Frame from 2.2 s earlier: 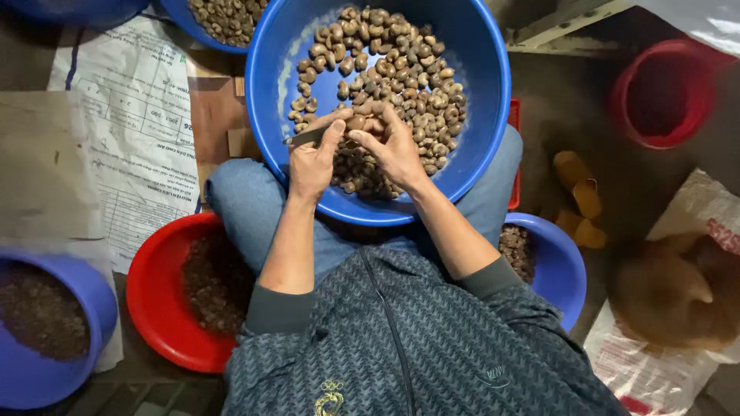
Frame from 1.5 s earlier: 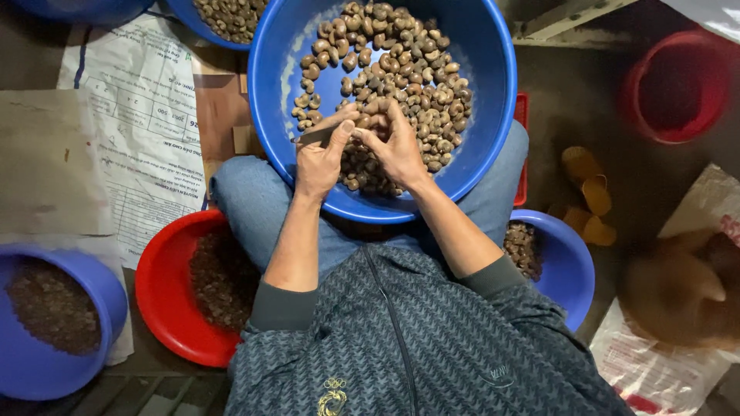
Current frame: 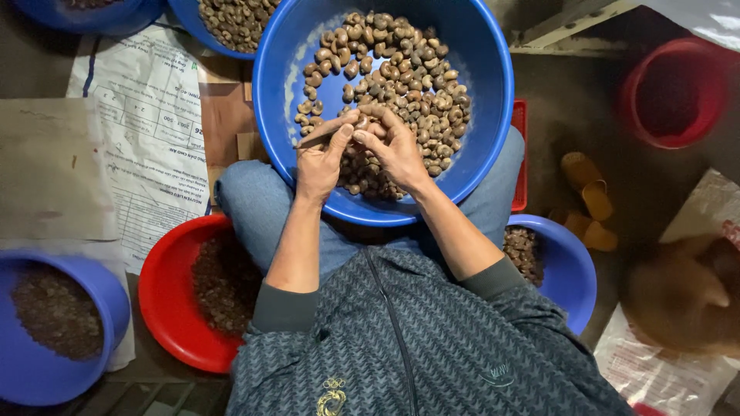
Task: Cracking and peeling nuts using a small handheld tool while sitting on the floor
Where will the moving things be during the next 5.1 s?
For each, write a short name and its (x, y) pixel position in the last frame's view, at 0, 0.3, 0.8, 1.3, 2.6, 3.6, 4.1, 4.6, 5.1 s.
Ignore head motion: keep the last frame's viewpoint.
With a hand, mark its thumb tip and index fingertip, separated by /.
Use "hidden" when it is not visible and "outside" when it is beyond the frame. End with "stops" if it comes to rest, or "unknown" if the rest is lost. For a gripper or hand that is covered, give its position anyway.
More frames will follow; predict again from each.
small flat metal knife: (320, 136) (321, 138) (317, 136) (321, 139) (319, 135) (323, 137) (312, 132) (309, 134) (279, 137)
left hand: (349, 126)/(356, 116) (351, 129)/(355, 121) (348, 126)/(354, 117) (353, 130)/(357, 122) (346, 127)/(350, 120) (356, 128)/(358, 119) (336, 117)/(340, 113) (333, 124)/(336, 119) (295, 118)/(298, 105)
right hand: (362, 133)/(363, 107) (361, 135)/(363, 111) (357, 136)/(364, 112) (357, 136)/(371, 116) (358, 136)/(366, 109) (364, 131)/(358, 113) (496, 111)/(491, 107) (539, 224)/(541, 225) (554, 112)/(568, 93)

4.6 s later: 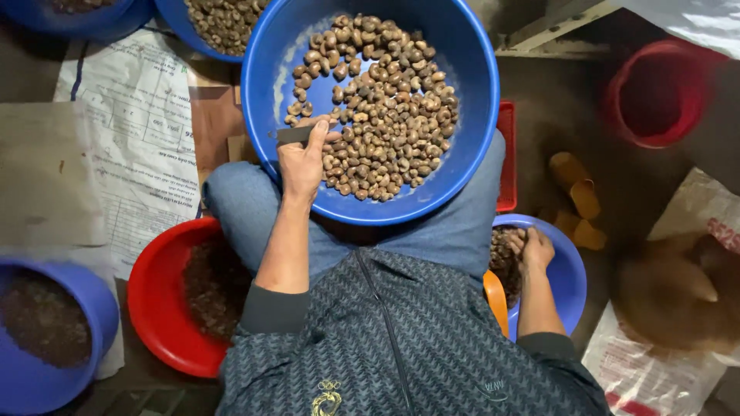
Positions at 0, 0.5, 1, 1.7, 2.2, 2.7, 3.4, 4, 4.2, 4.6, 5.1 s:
small flat metal knife: (299, 134) (269, 137) (261, 134) (272, 130) (310, 138) (316, 136) stops
brown cashew nut: hidden hidden hidden hidden (351, 125) (358, 123) (357, 130) (363, 134) stops
left hand: (323, 124)/(327, 119) (286, 118)/(288, 105) (277, 118)/(286, 106) (290, 115)/(297, 106) (334, 126)/(339, 122) (342, 125)/(348, 116) (342, 130)/(351, 124) (341, 130)/(349, 124) (346, 132)/(352, 127) (350, 134)/(357, 130) (339, 134)/(347, 130)
right hand: (530, 225)/(532, 226) (540, 112)/(554, 93) (311, 91)/(288, 64) (316, 93)/(313, 67) (349, 137)/(356, 118) (361, 130)/(362, 113) (363, 139)/(366, 117) (357, 146)/(364, 120) (354, 145)/(360, 119) (356, 147)/(361, 122) (352, 149)/(362, 129)

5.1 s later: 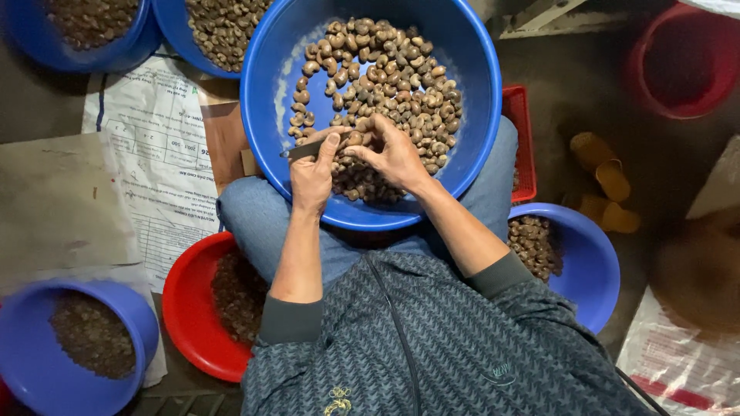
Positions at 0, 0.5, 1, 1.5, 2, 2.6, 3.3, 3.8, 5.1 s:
left hand: (333, 140)/(341, 134) (339, 138)/(347, 133) (342, 140)/(350, 136) (346, 142)/(352, 138) (349, 141)/(354, 136) (342, 139)/(349, 134) stops

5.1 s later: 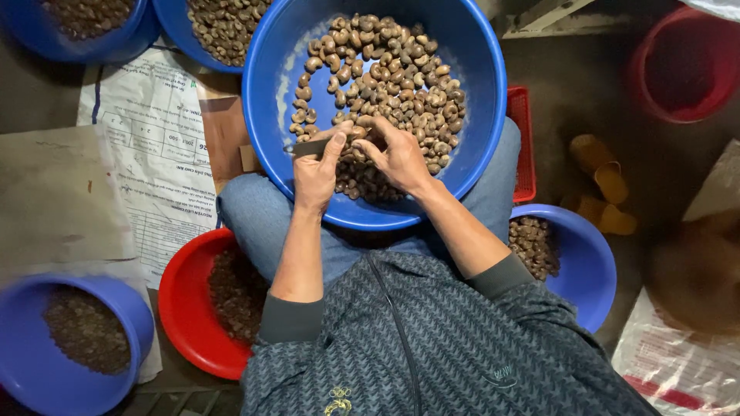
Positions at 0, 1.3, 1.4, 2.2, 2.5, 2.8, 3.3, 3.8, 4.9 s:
right hand: (358, 144)/(358, 124) (359, 144)/(362, 132) (359, 145)/(362, 131) (359, 143)/(360, 126) (363, 144)/(361, 134) (362, 144)/(360, 133) (365, 140)/(360, 132) (364, 137)/(361, 135) (369, 130)/(370, 125)

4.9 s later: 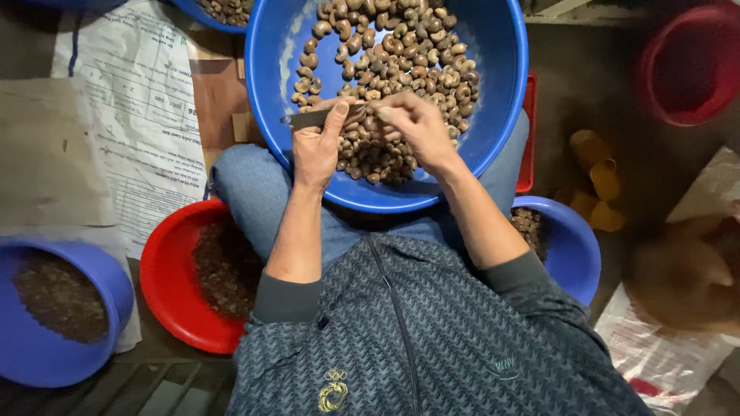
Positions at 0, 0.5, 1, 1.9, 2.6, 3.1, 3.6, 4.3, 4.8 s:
small flat metal knife: (316, 118) (306, 113) (306, 116) (299, 116) (303, 120) (305, 121) (308, 122) (313, 127) (314, 124)
left hand: (342, 106)/(350, 103) (329, 105)/(336, 98) (328, 107)/(334, 99) (315, 106)/(326, 99) (324, 104)/(331, 93) (331, 106)/(339, 97) (332, 105)/(343, 94) (342, 111)/(348, 100) (343, 108)/(349, 98)
right hand: (380, 109)/(380, 104) (541, 172)/(531, 177) (569, 166)/(576, 160) (362, 60)/(355, 42) (363, 100)/(362, 94) (364, 109)/(367, 99) (354, 117)/(360, 99) (365, 111)/(364, 95) (366, 112)/(366, 91)

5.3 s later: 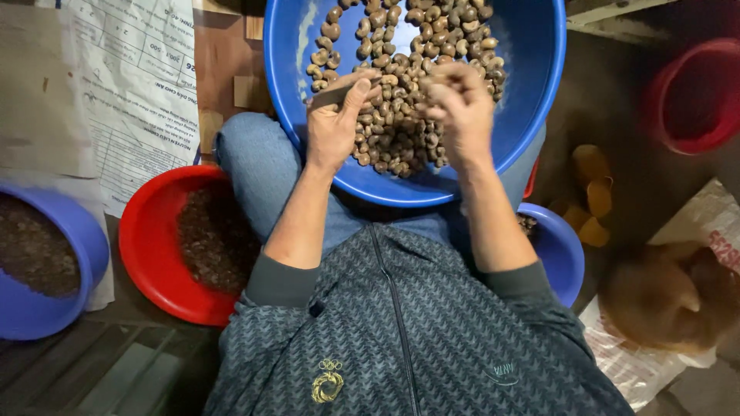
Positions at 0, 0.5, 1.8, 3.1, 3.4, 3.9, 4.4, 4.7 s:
small flat metal knife: (334, 96) (346, 80) (318, 88) (323, 98) (337, 91) (331, 95) (340, 93) (329, 90)
brown cashew nut: hidden hidden hidden (376, 87) (386, 86) (381, 88) (391, 81) (417, 79)
left hand: (364, 87)/(371, 76) (373, 72)/(377, 64) (344, 78)/(351, 66) (358, 84)/(364, 72) (373, 86)/(379, 78) (371, 94)/(372, 86) (377, 86)/(381, 77) (360, 79)/(364, 71)
right hand: (430, 84)/(436, 72) (569, 204)/(565, 200) (380, 107)/(378, 95) (383, 98)/(381, 85) (390, 94)/(388, 73) (381, 96)/(375, 91) (386, 89)/(379, 84) (422, 79)/(413, 69)

